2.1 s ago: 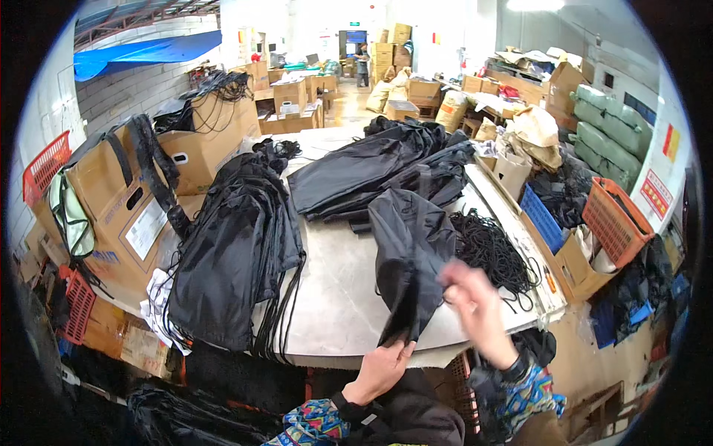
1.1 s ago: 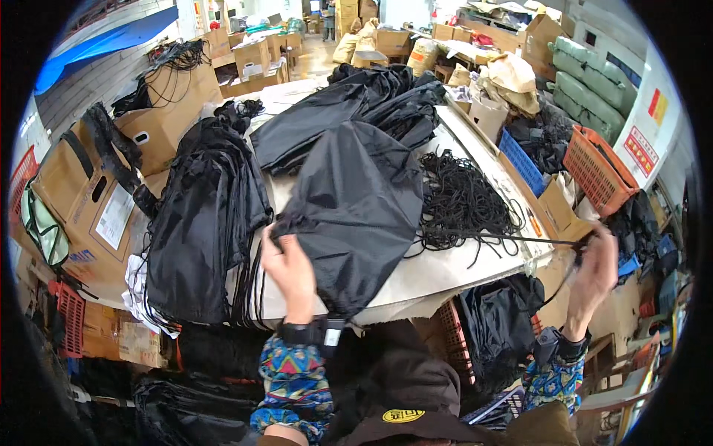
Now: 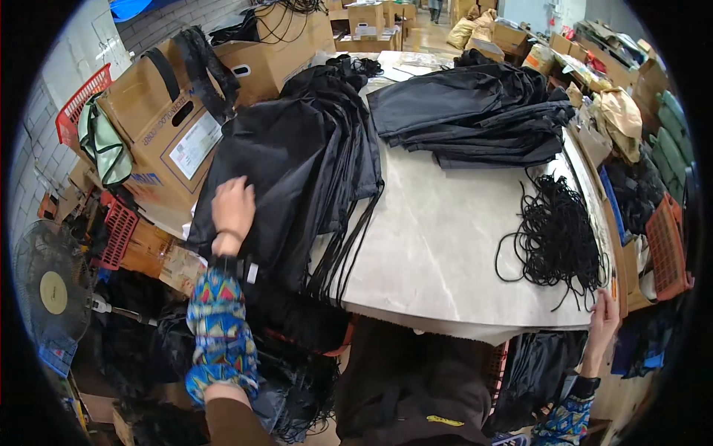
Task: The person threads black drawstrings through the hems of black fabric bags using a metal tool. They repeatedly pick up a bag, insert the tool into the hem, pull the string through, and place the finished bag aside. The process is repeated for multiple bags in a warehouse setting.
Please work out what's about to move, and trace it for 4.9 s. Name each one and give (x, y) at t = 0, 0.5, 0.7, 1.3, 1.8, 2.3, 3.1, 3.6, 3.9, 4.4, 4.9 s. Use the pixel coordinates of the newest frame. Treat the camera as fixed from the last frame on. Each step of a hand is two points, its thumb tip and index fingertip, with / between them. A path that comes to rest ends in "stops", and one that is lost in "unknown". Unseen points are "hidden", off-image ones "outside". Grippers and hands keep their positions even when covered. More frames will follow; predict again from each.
thin metal threading tool: (600, 288) (583, 331) (579, 333) (550, 346) (553, 383) (497, 356) (466, 357) (567, 313) (477, 338) (541, 340) (456, 348)
black drawstring cord: hidden hidden hidden hidden hidden (525, 315) (519, 319) (473, 325) (421, 355) (466, 312) (452, 341)
left hand: (250, 187)/(244, 179) (344, 139)/(334, 125) (314, 135)/(311, 132) (254, 176)/(273, 163) (422, 304)/(422, 298) (476, 351)/(480, 343) (462, 331)/(469, 326) (354, 312)/(370, 312) (453, 324)/(466, 325) (375, 280)/(394, 265) (454, 324)/(465, 319)
right hand: (602, 297)/(600, 289) (589, 329)/(587, 326) (592, 310)/(588, 312) (622, 389)/(610, 401) unknown

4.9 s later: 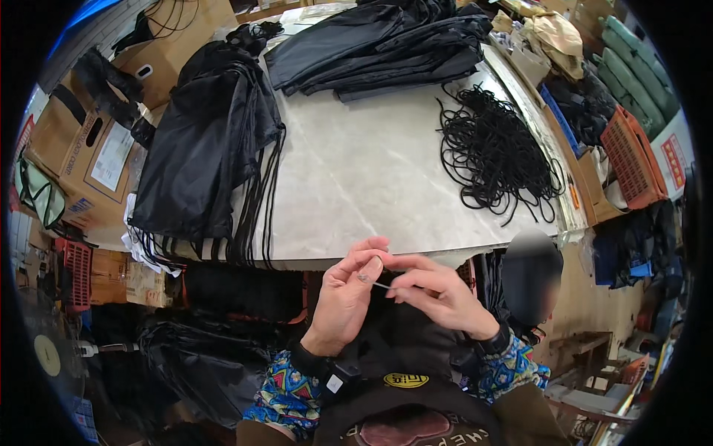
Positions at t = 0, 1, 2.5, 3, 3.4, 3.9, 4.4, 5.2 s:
black fabric drawstring bag: (343, 39) (343, 39) (377, 36) (378, 155) (377, 173) (390, 174) stops
thin metal threading tool: (385, 287) (398, 286) (479, 242) (469, 235) (466, 222) (404, 258) (424, 250) (408, 278)
black drawstring cord: (377, 279) (385, 271) (480, 236) (470, 224) (466, 212) (400, 251) (422, 245) (421, 261)
left hand: (373, 260)/(385, 251) (376, 272)/(380, 268) (317, 40)/(314, 41) (404, 230)/(394, 217) (344, 256)/(341, 270) (394, 271)/(393, 278) (382, 258)/(390, 266) (403, 268)/(399, 279)
right hand: (403, 292)/(394, 290) (417, 297)/(411, 310) (487, 248)/(478, 252) (474, 246)/(462, 247) (473, 240)/(460, 242) (403, 276)/(404, 274) (430, 265)/(419, 265) (412, 288)/(410, 283)

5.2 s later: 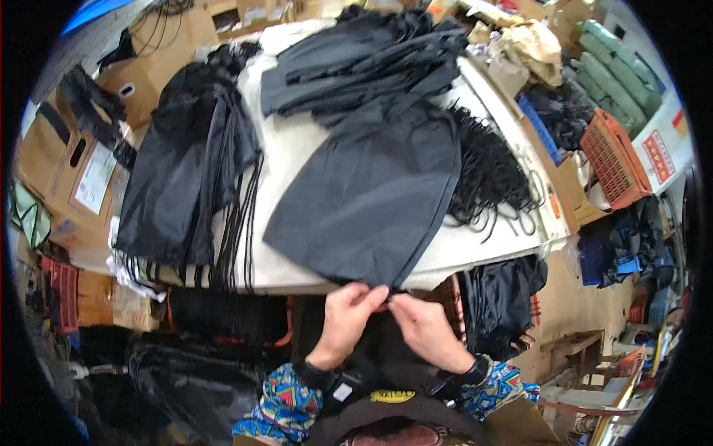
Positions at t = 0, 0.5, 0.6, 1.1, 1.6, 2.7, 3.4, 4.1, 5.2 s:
black fabric drawstring bag: (370, 195) (380, 185) (381, 186) (410, 186) (414, 152) (337, 179) (322, 188) (331, 188) (314, 180)
thin metal threading tool: (389, 299) (404, 295) (393, 300) (405, 298) hidden (384, 257) (381, 278) (402, 276) (449, 295)
black drawstring cord: (399, 280) (397, 290) (384, 294) hidden hidden (376, 252) (377, 270) (396, 266) (395, 267)
left hand: (383, 290)/(380, 300) (386, 282)/(386, 293) (339, 250)/(345, 267) (399, 295)/(394, 313) (388, 248)/(387, 242) (371, 269)/(371, 264) (373, 291)/(369, 286) (364, 262)/(374, 264) (324, 252)/(336, 259)
right hand: (393, 309)/(390, 303) (418, 307)/(416, 295) (413, 317)/(408, 305) (417, 298)/(404, 308) (467, 255)/(466, 233) (385, 273)/(384, 281) (370, 291)/(374, 290) (415, 292)/(409, 280) (450, 304)/(446, 292)

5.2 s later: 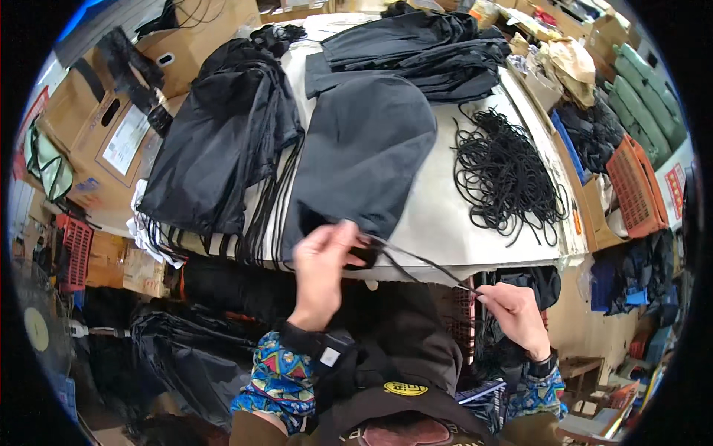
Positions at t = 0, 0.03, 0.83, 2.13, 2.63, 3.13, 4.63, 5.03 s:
black fabric drawstring bag: (359, 162) (354, 163) (381, 180) (439, 160) (418, 177) (428, 183) (382, 170) (382, 170)
thin metal threading tool: (472, 291) (468, 290) (424, 301) hidden (493, 228) (498, 313) (506, 253) (434, 289)
black drawstring cord: (421, 260) (421, 261) (302, 239) hidden (310, 228) (315, 257) stops
black drawstring cord: hidden hidden hidden hidden hidden hidden (433, 294) (477, 266)
left hand: (361, 232)/(370, 241) (378, 244)/(385, 252) (381, 252)/(383, 277) (391, 216)/(418, 220) (431, 248)/(430, 229) (313, 203)/(316, 169) (146, 410)/(145, 423) (399, 288)/(408, 285)
right hand: (473, 300)/(470, 287) (475, 300)/(472, 289) (434, 305)/(426, 309) (668, 259)/(676, 237) (522, 255)/(516, 231) (413, 282)/(431, 244) (482, 275)/(470, 267) (442, 313)/(434, 294)

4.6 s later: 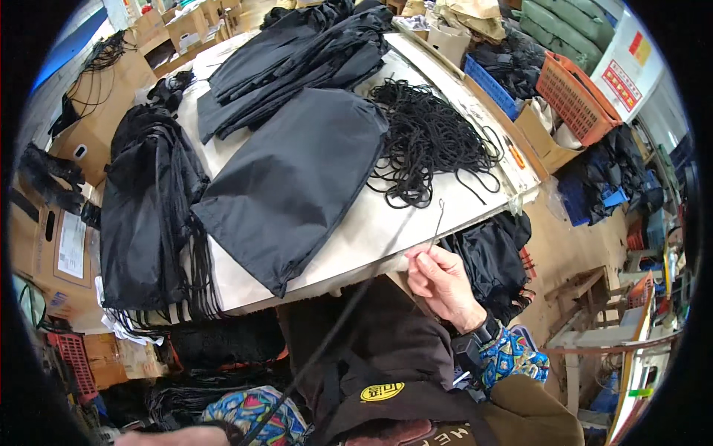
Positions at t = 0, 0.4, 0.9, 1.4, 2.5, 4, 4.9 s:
black fabric drawstring bag: (293, 187) (293, 187) (293, 187) (293, 187) (293, 187) (308, 191) (306, 178)
thin metal threading tool: (437, 229) (373, 290) (363, 304) (365, 310) (333, 429) (386, 290) (388, 272)
black drawstring cord: (351, 307) (402, 257) (403, 258) (406, 256) (392, 251) (370, 274) (375, 270)
left hand: outside (331, 304)/(341, 296) (337, 310)/(343, 297) (336, 315)/(326, 290) (348, 311)/(337, 303) (328, 270)/(331, 280) (307, 250)/(319, 267)
right hand: (418, 259)/(403, 255) (391, 310)/(375, 294) (391, 318)/(374, 299) (397, 318)/(379, 304) (359, 409)/(339, 409) (388, 295)/(380, 283) (415, 287)/(405, 273)

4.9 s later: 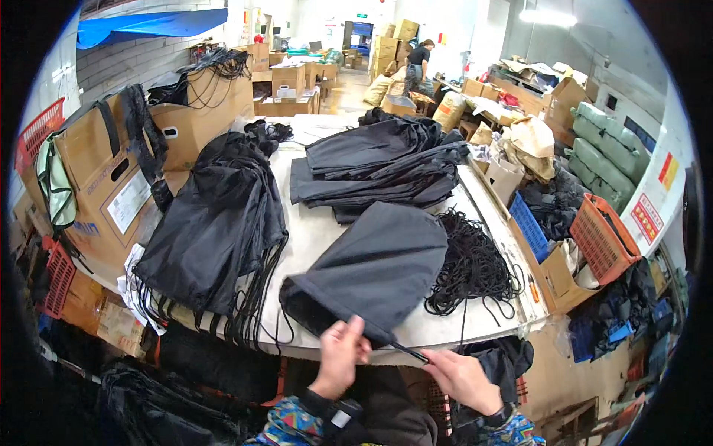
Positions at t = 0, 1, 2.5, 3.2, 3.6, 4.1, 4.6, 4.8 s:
black fabric drawstring bag: (373, 268) (435, 264) (380, 280) (389, 279) (393, 277) (392, 269) (392, 270) (391, 276)
thin metal threading tool: (417, 355) (523, 267) (410, 307) (404, 365) (395, 354) (421, 368) (412, 363) (414, 370)
black drawstring cord: (408, 350) (485, 305) (410, 301) (394, 358) (306, 289) (404, 357) (335, 328) (338, 331)
left hand: (360, 320)/(364, 336) (404, 346)/(401, 344) (360, 353)/(357, 366) (376, 343)/(373, 352) (386, 347)/(384, 355) (354, 315)/(355, 332) (376, 327)/(380, 347) (372, 331)/(372, 350)
right hand: (433, 370)/(430, 357) (507, 282)/(500, 258) (409, 315)/(399, 323) (420, 378)/(414, 361) (405, 373)/(403, 351) (429, 377)/(427, 366) (418, 369)/(417, 365) (416, 372)/(415, 367)

